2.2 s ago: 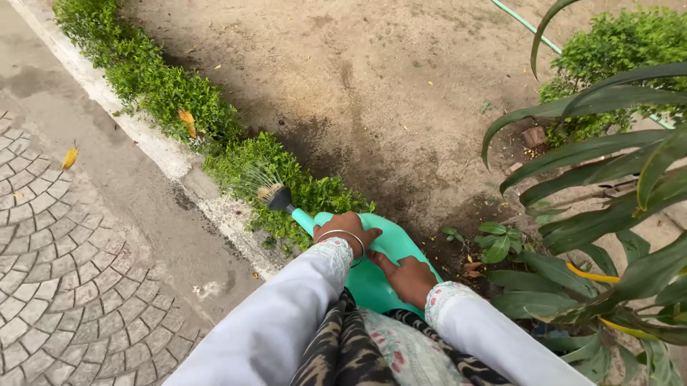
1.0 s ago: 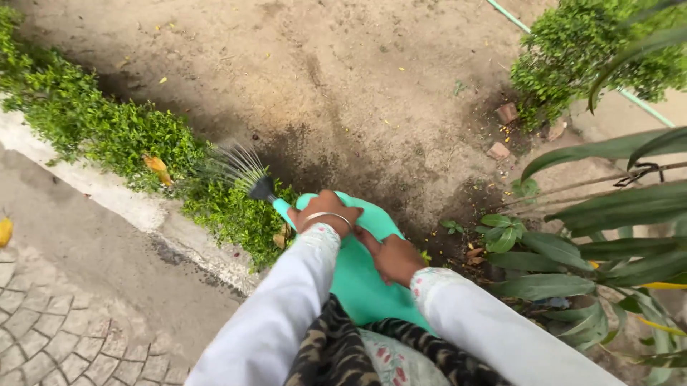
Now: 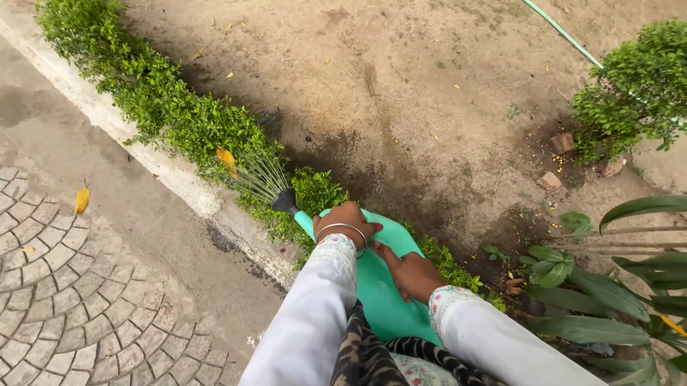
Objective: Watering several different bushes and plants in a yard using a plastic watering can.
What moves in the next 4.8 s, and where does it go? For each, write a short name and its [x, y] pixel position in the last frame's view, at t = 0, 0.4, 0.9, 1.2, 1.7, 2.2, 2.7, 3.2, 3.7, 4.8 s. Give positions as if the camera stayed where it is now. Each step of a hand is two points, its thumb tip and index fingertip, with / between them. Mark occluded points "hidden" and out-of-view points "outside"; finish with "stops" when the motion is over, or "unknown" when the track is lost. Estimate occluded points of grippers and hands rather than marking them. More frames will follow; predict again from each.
green plastic watering can: [380, 273] [377, 266] [377, 254] [370, 249] [358, 230] [388, 222] [401, 235] [386, 228] [366, 218] [357, 226]
left hand: [380, 228]/[360, 223] [381, 224]/[363, 218] [379, 211]/[361, 211] [377, 207]/[358, 205] [352, 194]/[331, 191] [389, 189]/[373, 183] [402, 209]/[381, 200] [370, 186]/[346, 184] [361, 171]/[338, 163] [361, 189]/[338, 185]
right hand: [375, 243]/[405, 288] [374, 239]/[398, 285] [375, 226]/[392, 275] [373, 225]/[389, 274] [353, 209]/[385, 249] [396, 234]/[386, 217] [400, 220]/[426, 264] [369, 200]/[397, 239] [361, 181]/[386, 226] [368, 240]/[375, 245]

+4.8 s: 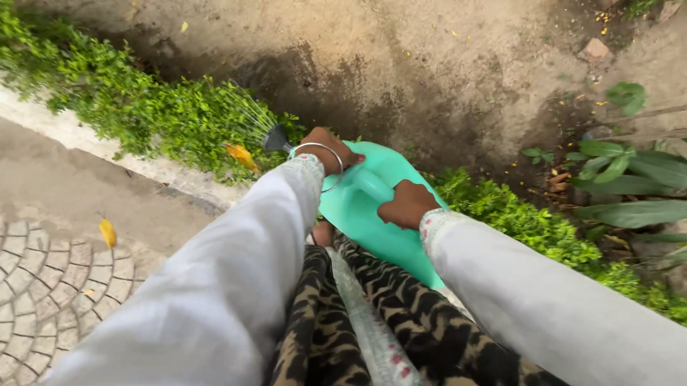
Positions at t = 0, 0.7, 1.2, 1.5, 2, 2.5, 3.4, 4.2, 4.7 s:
green plastic watering can: [370, 202] [382, 190] [369, 185] [375, 196] [389, 207] [390, 217] [484, 197] [513, 182] [522, 184]
left hand: [362, 158]/[336, 158] [364, 152]/[346, 171] [359, 139]/[338, 152] [368, 152]/[349, 161] [390, 159]/[372, 180] [407, 171]/[384, 174] [502, 228]/[494, 207] [536, 218]/[501, 185] [524, 202]/[496, 187]
right hand: [387, 217]/[397, 216] [399, 201]/[401, 191] [382, 195]/[388, 186] [388, 212]/[393, 209] [398, 229]/[407, 217] [391, 225]/[397, 228] [542, 187]/[536, 189] [538, 161]/[532, 169] [549, 151]/[538, 155]

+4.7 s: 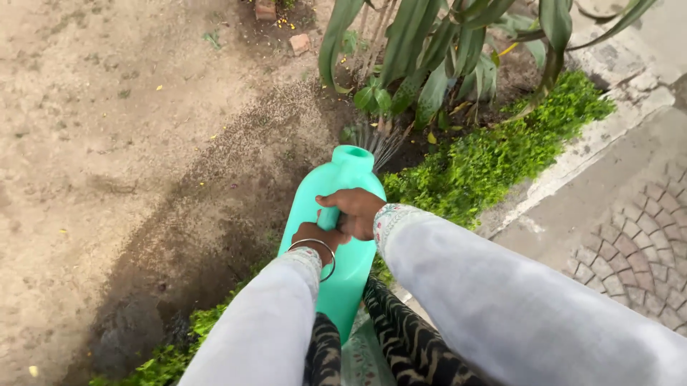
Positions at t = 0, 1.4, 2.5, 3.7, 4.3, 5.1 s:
green plastic watering can: [333, 231] [306, 246] [313, 253] [340, 233] [350, 225] [405, 226]
left hand: [348, 239]/[326, 243] [307, 257]/[298, 260] [316, 266]/[308, 273] [350, 244]/[330, 249] [351, 233]/[345, 235] [401, 217]/[375, 237]
right hand: [316, 199]/[316, 205] [313, 208]/[310, 204] [311, 221]/[312, 214] [352, 196]/[346, 196] [351, 190]/[340, 196] [401, 204]/[394, 193]

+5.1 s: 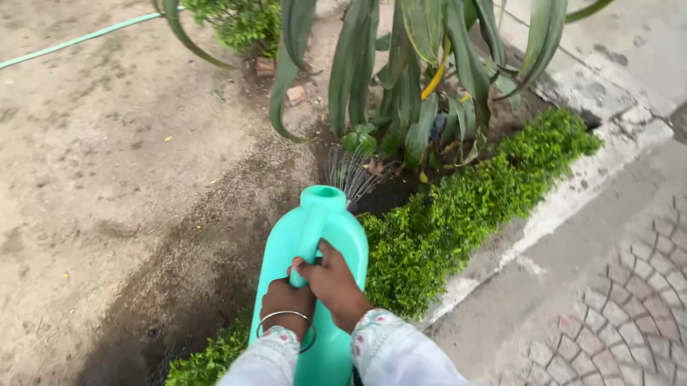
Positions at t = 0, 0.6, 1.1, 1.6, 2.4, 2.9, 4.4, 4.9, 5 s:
green plastic watering can: [311, 279] [366, 279] [373, 238] [439, 193] [451, 166] [464, 141] [483, 131] [478, 137] [483, 135]
left hand: [312, 271]/[295, 289] [350, 236]/[339, 255] [342, 238]/[338, 259] [397, 216]/[404, 232] [433, 184]/[435, 196] [446, 152]/[447, 167] [465, 132]/[462, 147] [470, 131]/[466, 140] [470, 129]/[467, 141]
right hand: [295, 260]/[296, 250] [334, 216]/[330, 198] [372, 217]/[347, 180] [437, 186]/[398, 155] [450, 152]/[419, 127] [455, 116]/[433, 98] [472, 81]/[458, 75] [465, 83]/[451, 84] [473, 75]/[457, 79]

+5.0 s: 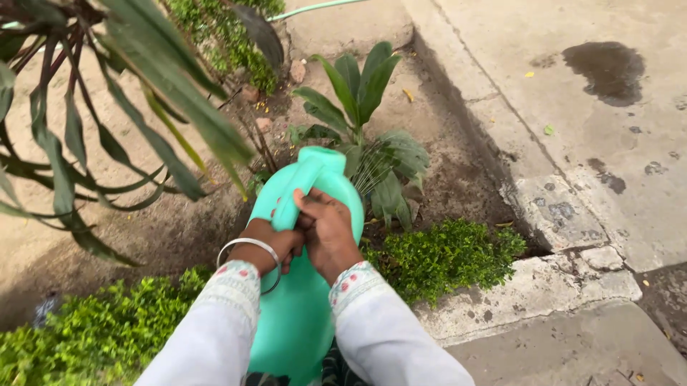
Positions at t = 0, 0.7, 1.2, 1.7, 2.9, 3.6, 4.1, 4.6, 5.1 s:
green plastic watering can: [301, 257] [304, 257] [302, 258] [312, 262] [309, 257] [288, 242] [285, 235] [285, 230] [277, 225]
left hand: [298, 244]/[291, 255] [298, 237]/[295, 235] [288, 249]/[271, 216] [297, 256]/[293, 259] [281, 250]/[275, 247] [248, 240]/[249, 241] [236, 235]/[233, 231] [238, 236]/[234, 243] [247, 212]/[238, 209]
right hand: [297, 191]/[292, 186] [314, 173]/[292, 181] [298, 180]/[278, 184] [301, 195]/[287, 194] [396, 179]/[396, 177] [372, 177]/[346, 173] [340, 149]/[336, 130] stops

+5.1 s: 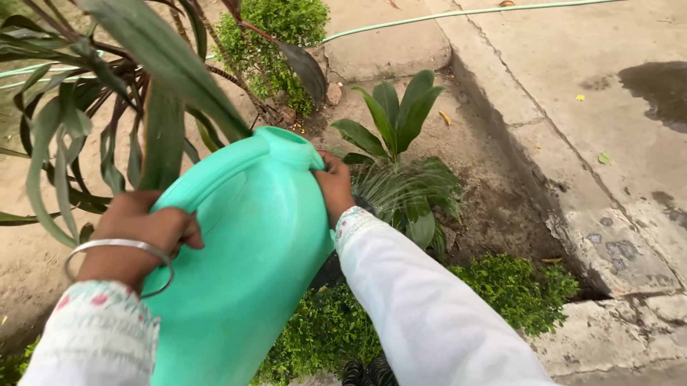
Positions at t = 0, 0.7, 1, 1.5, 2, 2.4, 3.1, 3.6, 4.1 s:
green plastic watering can: [238, 247] [256, 271] [262, 293] [286, 282] [257, 303] [241, 305] [260, 292] [249, 309] [253, 302]
left hand: [192, 234]/[187, 231] [225, 248]/[219, 246] [253, 256]/[251, 253] [266, 268]/[265, 261] [262, 258]/[268, 259] [216, 209]/[250, 220] [251, 218]/[255, 247] [251, 223]/[255, 258] [243, 231]/[253, 251]
right hand: [309, 167]/[305, 154] [324, 182]/[320, 163] [361, 235]/[358, 235] [367, 271]/[347, 259] [265, 203]/[254, 228] [236, 212]/[248, 222] [252, 214]/[260, 218] [243, 225]/[251, 234] [229, 232]/[257, 245]

